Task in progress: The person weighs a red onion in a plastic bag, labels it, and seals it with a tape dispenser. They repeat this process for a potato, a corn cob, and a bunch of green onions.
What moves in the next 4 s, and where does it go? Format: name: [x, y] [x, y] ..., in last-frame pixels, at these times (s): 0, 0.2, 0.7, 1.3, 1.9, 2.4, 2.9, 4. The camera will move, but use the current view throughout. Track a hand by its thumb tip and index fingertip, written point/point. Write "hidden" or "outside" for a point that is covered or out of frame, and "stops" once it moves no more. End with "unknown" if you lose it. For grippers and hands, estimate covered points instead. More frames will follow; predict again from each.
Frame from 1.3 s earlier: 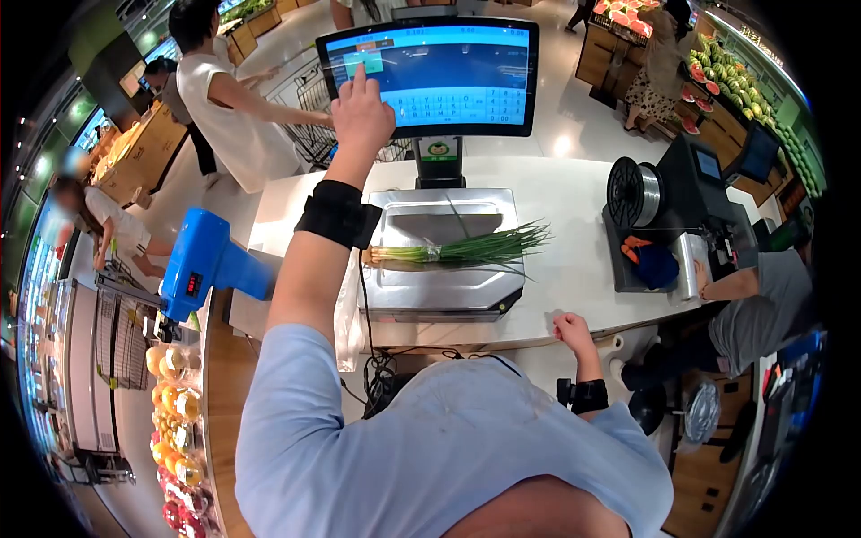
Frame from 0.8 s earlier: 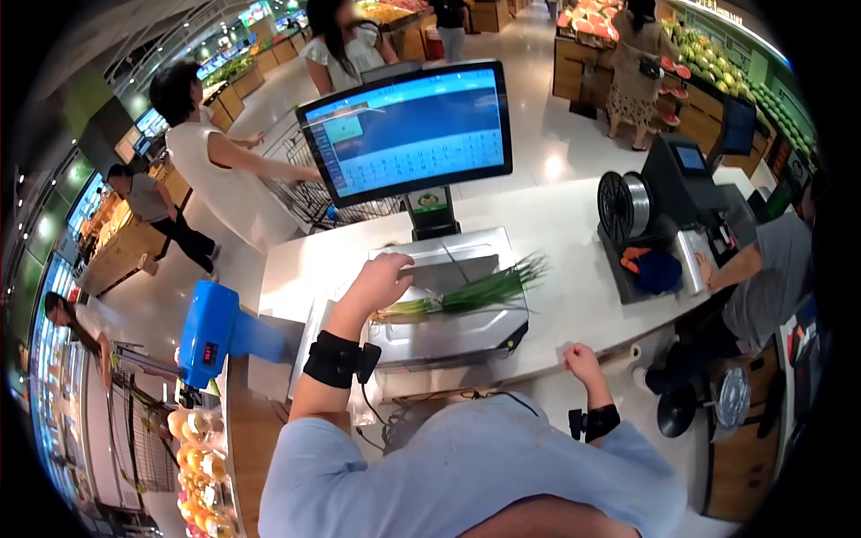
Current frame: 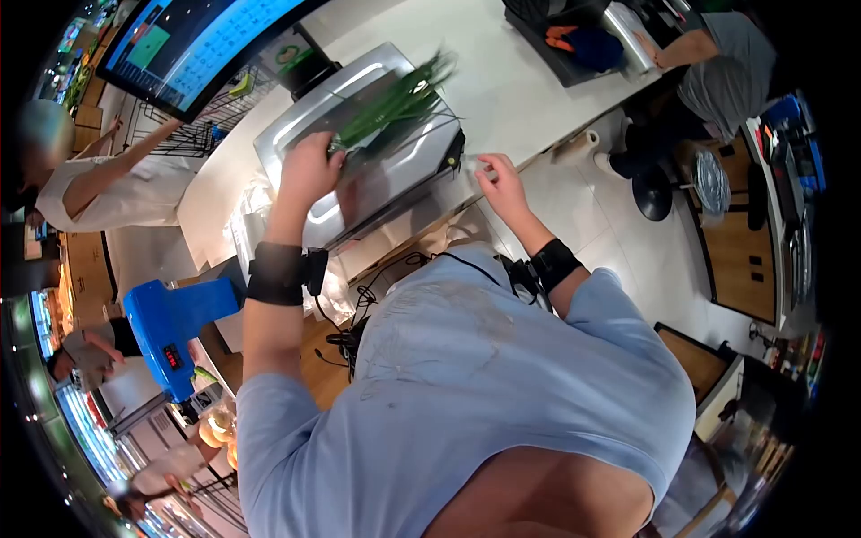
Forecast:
bunch of green onions: [352, 134] [318, 124] [299, 171] [308, 180] [305, 185] [291, 195] [283, 186] [179, 194]
white price label: hidden [470, 160] [470, 155] [423, 159] [338, 172] [308, 180] [304, 186] [180, 181]
left hand: [342, 151]/[331, 136] [309, 139]/[317, 138] [287, 158]/[321, 168] [286, 169]/[326, 179] [261, 175]/[324, 152] [306, 179]/[307, 156] [274, 188]/[291, 151] [173, 182]/[188, 174]
right hand: [479, 168]/[480, 157] [467, 157]/[469, 145] [469, 159]/[472, 146] [470, 157]/[471, 153] [363, 155]/[359, 146] [326, 166]/[328, 159] [308, 154]/[311, 149] [354, 137]/[355, 130]

